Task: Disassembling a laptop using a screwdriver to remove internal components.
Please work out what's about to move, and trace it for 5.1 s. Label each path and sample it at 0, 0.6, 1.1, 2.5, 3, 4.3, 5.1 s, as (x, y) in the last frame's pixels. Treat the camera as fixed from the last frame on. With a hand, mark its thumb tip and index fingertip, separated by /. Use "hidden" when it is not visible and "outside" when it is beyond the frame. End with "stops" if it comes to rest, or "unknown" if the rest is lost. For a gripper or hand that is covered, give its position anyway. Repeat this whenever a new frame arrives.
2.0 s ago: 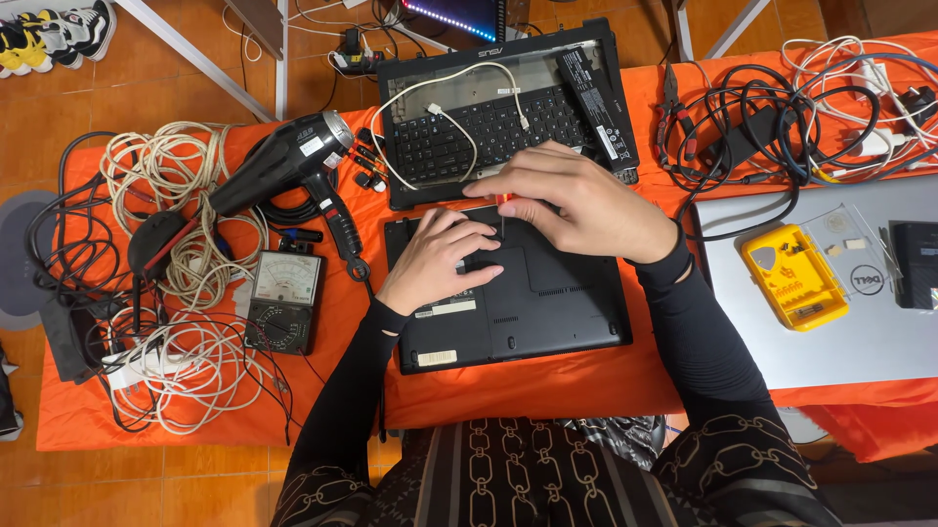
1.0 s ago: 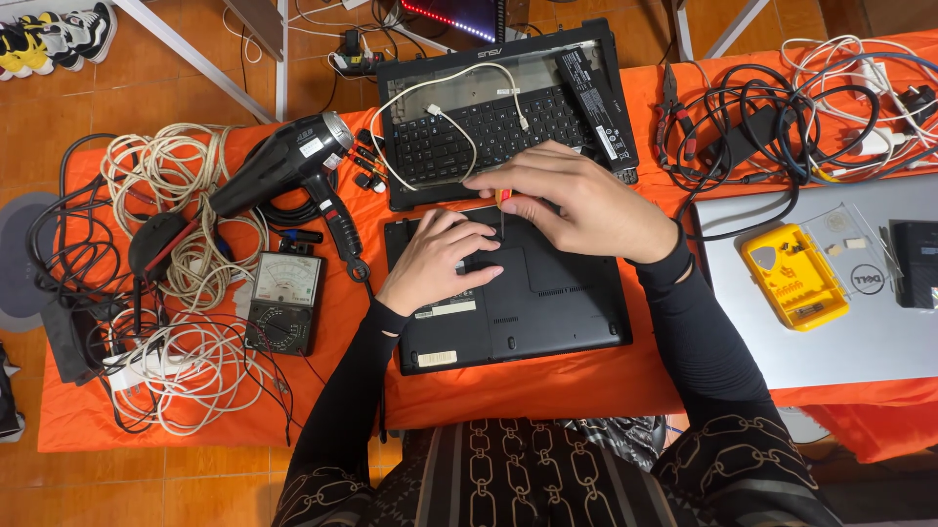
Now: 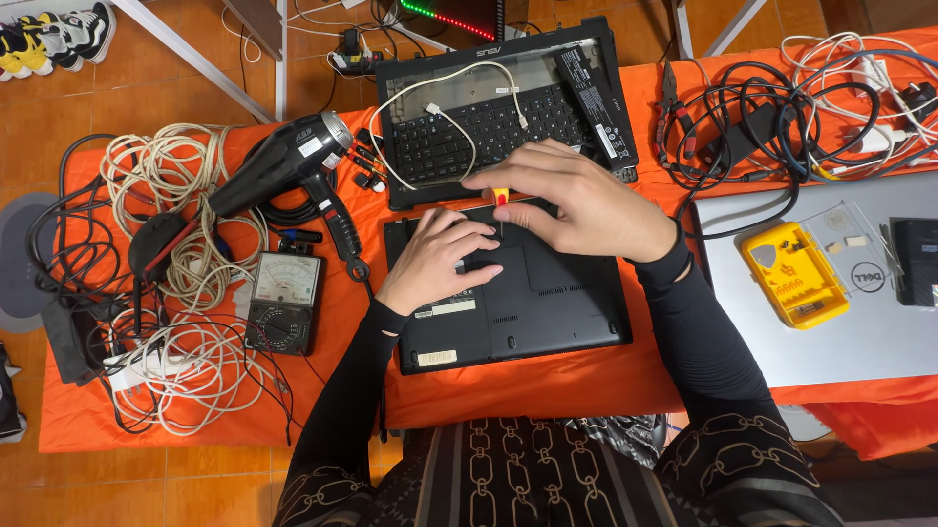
red and yellow screwdriver: (500, 201) (498, 205) (502, 204) (502, 205) (500, 207) (547, 217) (626, 217)
left hand: (497, 272)/(490, 249) (497, 272)/(490, 248) (497, 272)/(490, 249) (498, 274)/(491, 251) (498, 274)/(491, 251) (502, 284)/(492, 266) (504, 285)/(495, 270)
right hand: (497, 223)/(471, 185) (496, 223)/(471, 198) (497, 220)/(473, 197) (499, 224)/(475, 201) (499, 224)/(474, 204) (556, 218)/(561, 184) (647, 208)/(680, 185)

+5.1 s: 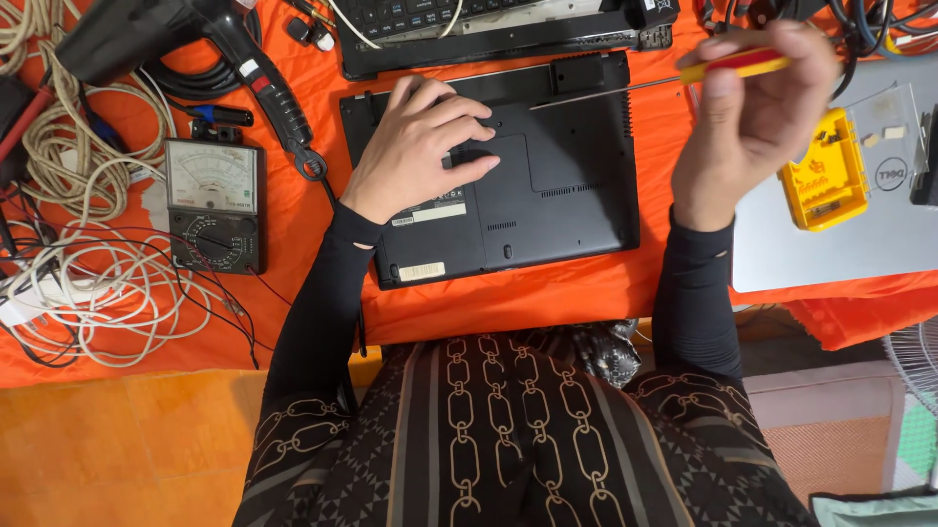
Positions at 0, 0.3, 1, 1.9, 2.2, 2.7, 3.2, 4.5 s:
red and yellow screwdriver: (677, 78) (603, 98) (601, 105) (589, 118) (583, 120) (666, 131) (668, 178) (639, 172)
black Samsung laptop: (495, 170) (495, 170) (495, 170) (495, 170) (495, 170) (495, 170) (495, 170) (429, 153)
left hand: (493, 161)/(481, 140) (492, 164)/(478, 143) (493, 169)/(478, 150) (494, 171)/(474, 154) (492, 172)/(472, 153) (434, 114)/(430, 90) (349, 218)/(323, 173) (382, 264)/(303, 232)
right hand: (713, 67)/(773, 32) (628, 93)/(664, 61) (627, 99)/(667, 67) (609, 116)/(643, 87) (601, 119)/(634, 94) (696, 135)/(735, 137) (670, 193)/(673, 198) (616, 175)/(569, 146)

